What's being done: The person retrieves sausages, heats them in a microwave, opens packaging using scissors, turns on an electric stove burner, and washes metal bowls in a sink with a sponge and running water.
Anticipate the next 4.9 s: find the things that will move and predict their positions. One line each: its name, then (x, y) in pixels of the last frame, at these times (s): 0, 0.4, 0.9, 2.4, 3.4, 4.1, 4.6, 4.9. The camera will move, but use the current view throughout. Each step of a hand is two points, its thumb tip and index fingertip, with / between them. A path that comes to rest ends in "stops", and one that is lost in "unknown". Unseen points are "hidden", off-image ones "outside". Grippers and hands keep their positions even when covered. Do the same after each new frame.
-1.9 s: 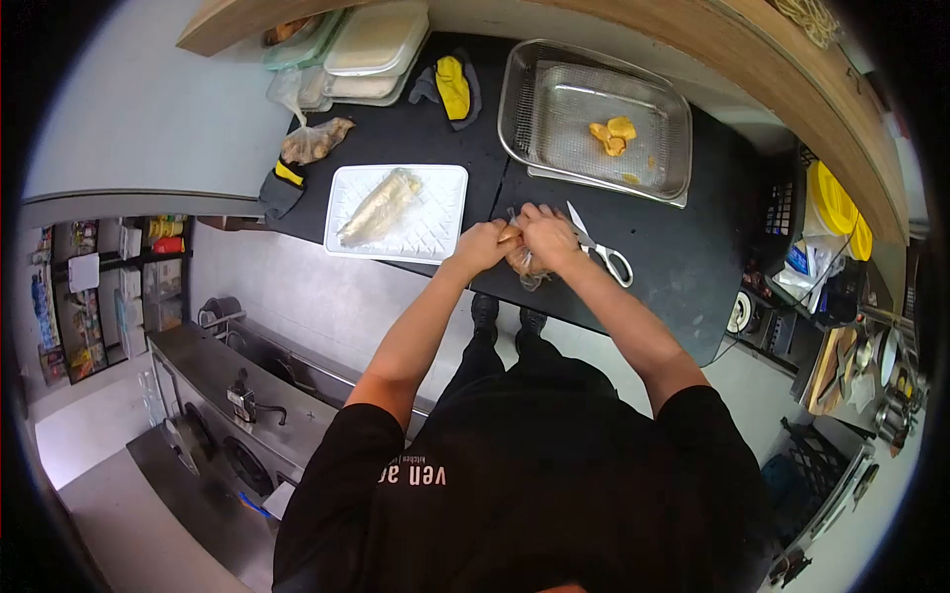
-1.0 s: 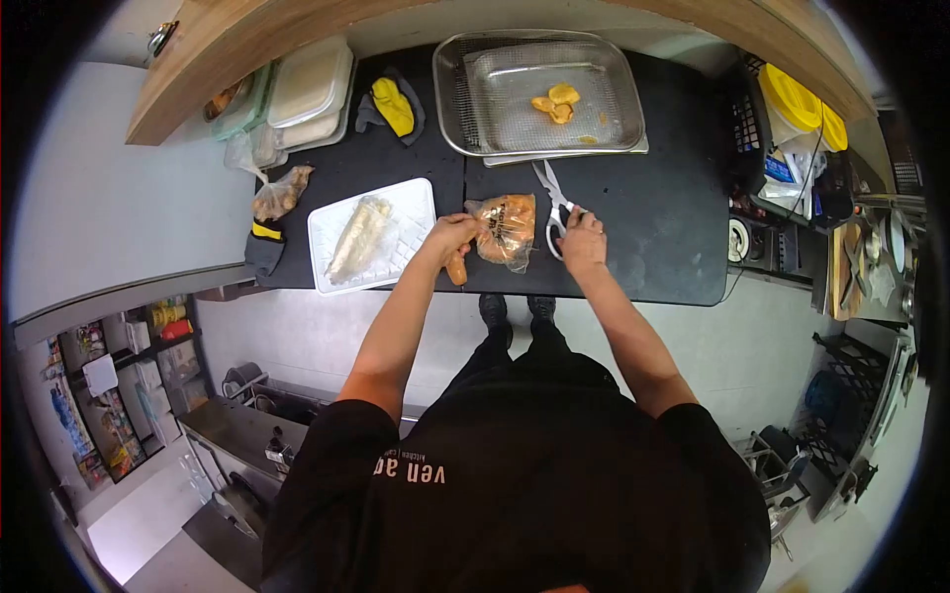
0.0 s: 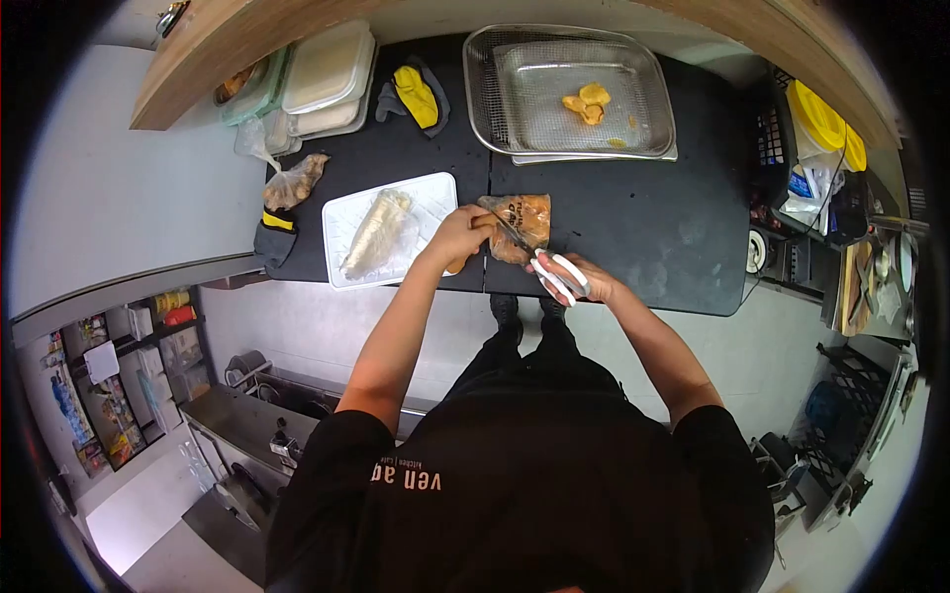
sausage: (457, 256) (457, 255) hidden (447, 240) (445, 236) (443, 239) (434, 239) (435, 240)
plastic sausage package: (518, 227) (507, 226) (510, 241) (497, 229) (490, 226) (490, 238) (491, 231) (490, 227)
white-handled scissors: (539, 259) (549, 274) (483, 188) (496, 284) (490, 267) (461, 184) (512, 259) (491, 277)
left hand: (494, 229)/(489, 219) (486, 219)/(475, 213) (490, 232)/(482, 224) (460, 240)/(456, 237) (450, 242)/(448, 231) stops
right hand: (541, 255)/(532, 274) (549, 287)/(548, 281) (493, 207)/(486, 177) (493, 277)/(495, 302) (485, 265)/(496, 289) (488, 198)/(479, 172) (488, 260)/(503, 265) (481, 271)/(489, 296)

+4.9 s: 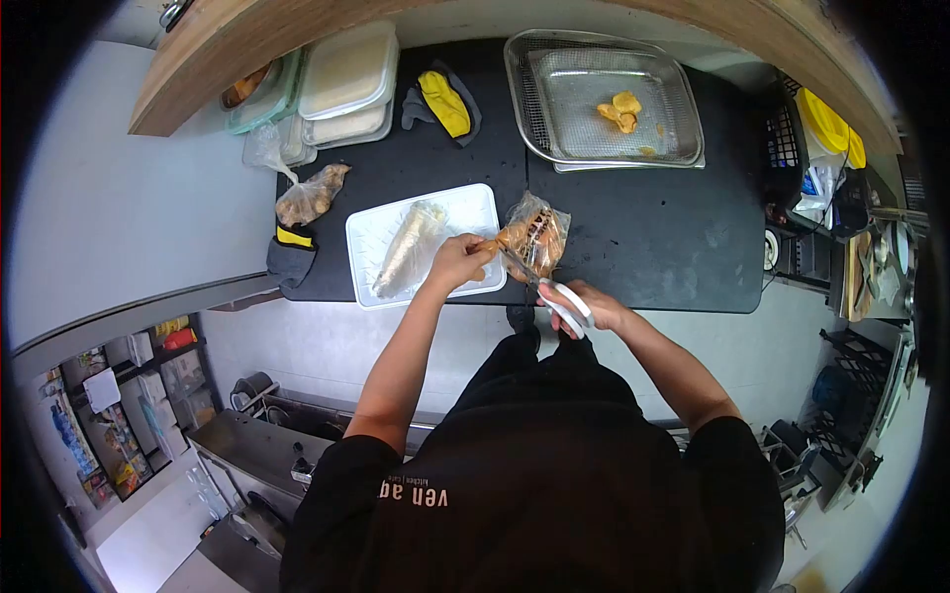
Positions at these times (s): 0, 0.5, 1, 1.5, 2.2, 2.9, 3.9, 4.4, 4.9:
sausage: (479, 254) (481, 255) (585, 249) (854, 370) (915, 374) hidden hidden hidden hidden
white-handled scissors: (546, 291) (535, 277) (641, 236) (654, 218) stops
left hand: (491, 252)/(487, 247) (488, 256)/(482, 249) (595, 256)/(591, 233) (859, 369)/(863, 356) unknown
right hand: (544, 286)/(544, 310) (526, 278)/(538, 297) (654, 262)/(657, 241) (843, 385)/(851, 365) (915, 375)/(914, 369) unknown

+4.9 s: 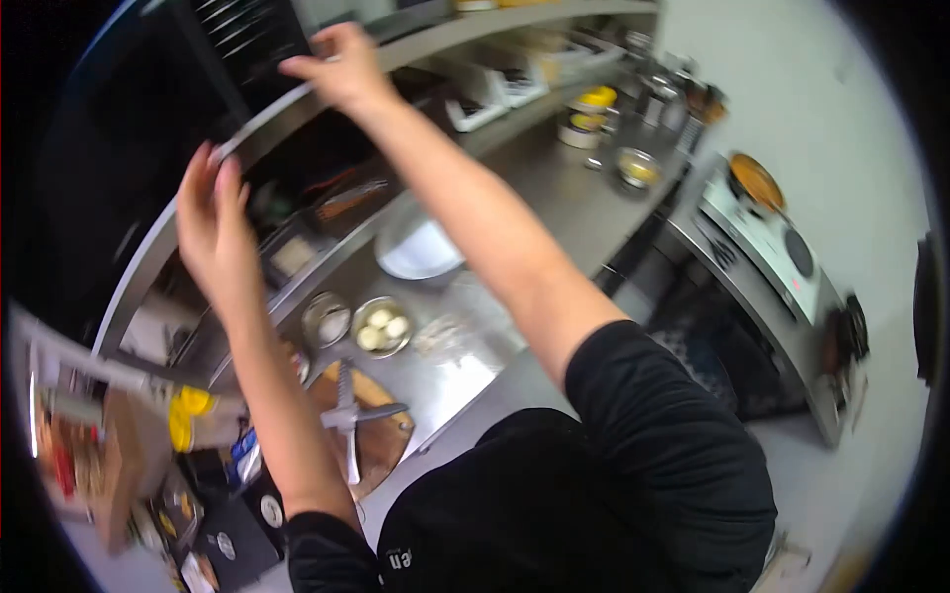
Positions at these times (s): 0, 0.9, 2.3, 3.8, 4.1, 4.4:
black scissors: (718, 246) (718, 246) (723, 247) (695, 234) (641, 216) (596, 225)
left hand: (236, 167)/(219, 151) (441, 385)/(445, 380) (739, 265)/(740, 250) (702, 246)/(709, 240) (662, 228)/(663, 223) (613, 244)/(616, 238)
right hand: (281, 71)/(322, 40) (286, 72)/(326, 44) (813, 319)/(813, 308) (789, 296)/(784, 305) (781, 295)/(785, 310) (741, 315)/(743, 316)

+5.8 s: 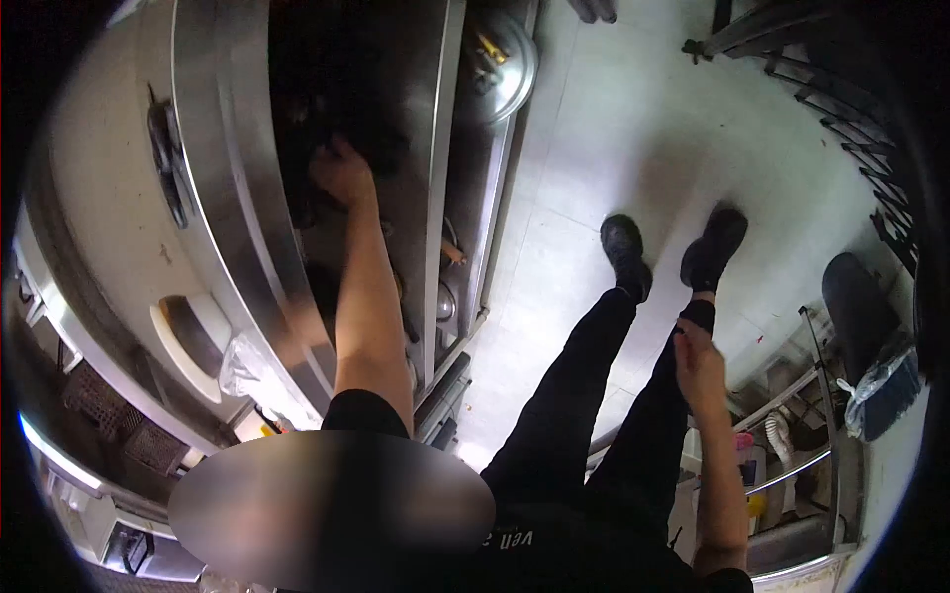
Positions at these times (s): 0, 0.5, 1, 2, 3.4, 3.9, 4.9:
left hand: (347, 151)/(333, 163) (346, 108)/(339, 129) (699, 492)/(676, 492) outside unknown
right hand: (677, 346)/(677, 336) (690, 422)/(698, 403) (765, 556)/(782, 532) unknown

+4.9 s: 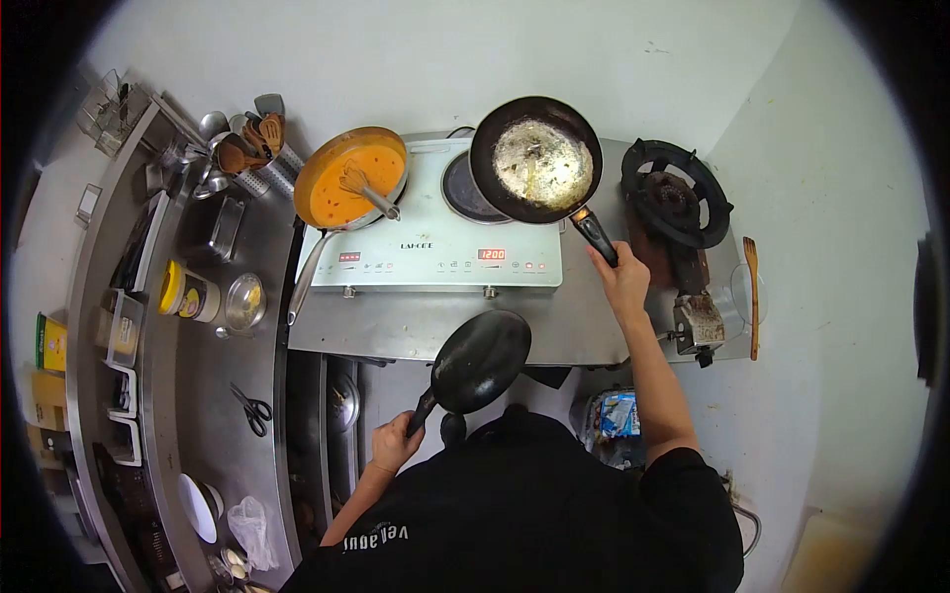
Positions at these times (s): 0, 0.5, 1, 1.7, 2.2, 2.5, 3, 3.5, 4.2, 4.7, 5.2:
small black frying pan: (481, 360) (478, 355) (495, 207) (501, 184) stops
greasy frying pan with orange-trimmed handle: (536, 160) (685, 184) (679, 190) stops
steel bowl: hidden hidden hidden outside outside outside outside outside outside (665, 556) (675, 552)
left hand: (421, 428)/(414, 417) (426, 425)/(417, 420) (489, 289)/(480, 305) (493, 232)/(469, 221) (628, 476)/(652, 453) outside outside outside (725, 510)/(736, 499) (686, 545)/(691, 529) (694, 542)/(700, 542)
right hand: (594, 250)/(611, 253) (693, 242)/(703, 262) (698, 244)/(724, 244) (659, 516)/(672, 512) outside outside outside outside outside (653, 580)/(651, 577) outside

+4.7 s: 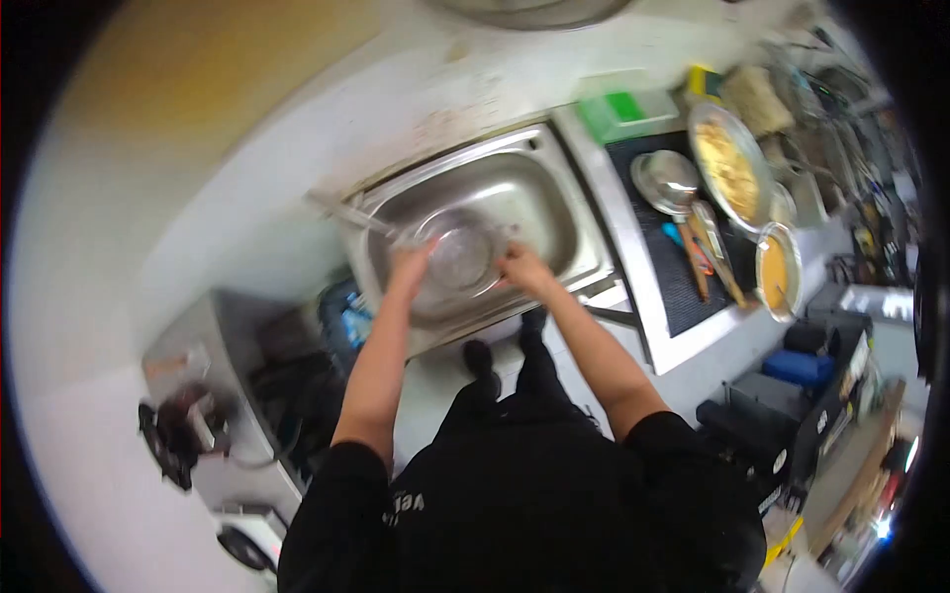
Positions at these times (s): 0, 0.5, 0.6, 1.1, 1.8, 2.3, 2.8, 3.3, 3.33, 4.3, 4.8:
steel bowl: (459, 252) (452, 235) (440, 243) (393, 213) (441, 223) (490, 221) (445, 241) (429, 260) (430, 256) (442, 254) (447, 255)
yellow and green sponge: (704, 82) (706, 80) (701, 75) (624, 110) (433, 246) (508, 215) (461, 256) (449, 283) (452, 274) (457, 216) (467, 201)
left hand: (427, 237)/(411, 231) (420, 225)/(420, 208) (406, 238)/(404, 230) (372, 227)/(366, 210) (408, 213)/(412, 205) (345, 179)/(354, 181) (423, 236)/(427, 242) (405, 242)/(410, 247) (406, 243)/(410, 247) (409, 230)/(420, 240) (397, 218)/(410, 240)
right hand: (496, 259)/(496, 259) (703, 76)/(720, 87) (694, 73)/(717, 75) (642, 102)/(622, 94) (456, 247)/(430, 222) (487, 215)/(491, 222) (472, 267)/(453, 257) (454, 286)/(434, 274) (455, 284)/(434, 271) (441, 236)/(453, 231) (479, 194)/(476, 200)

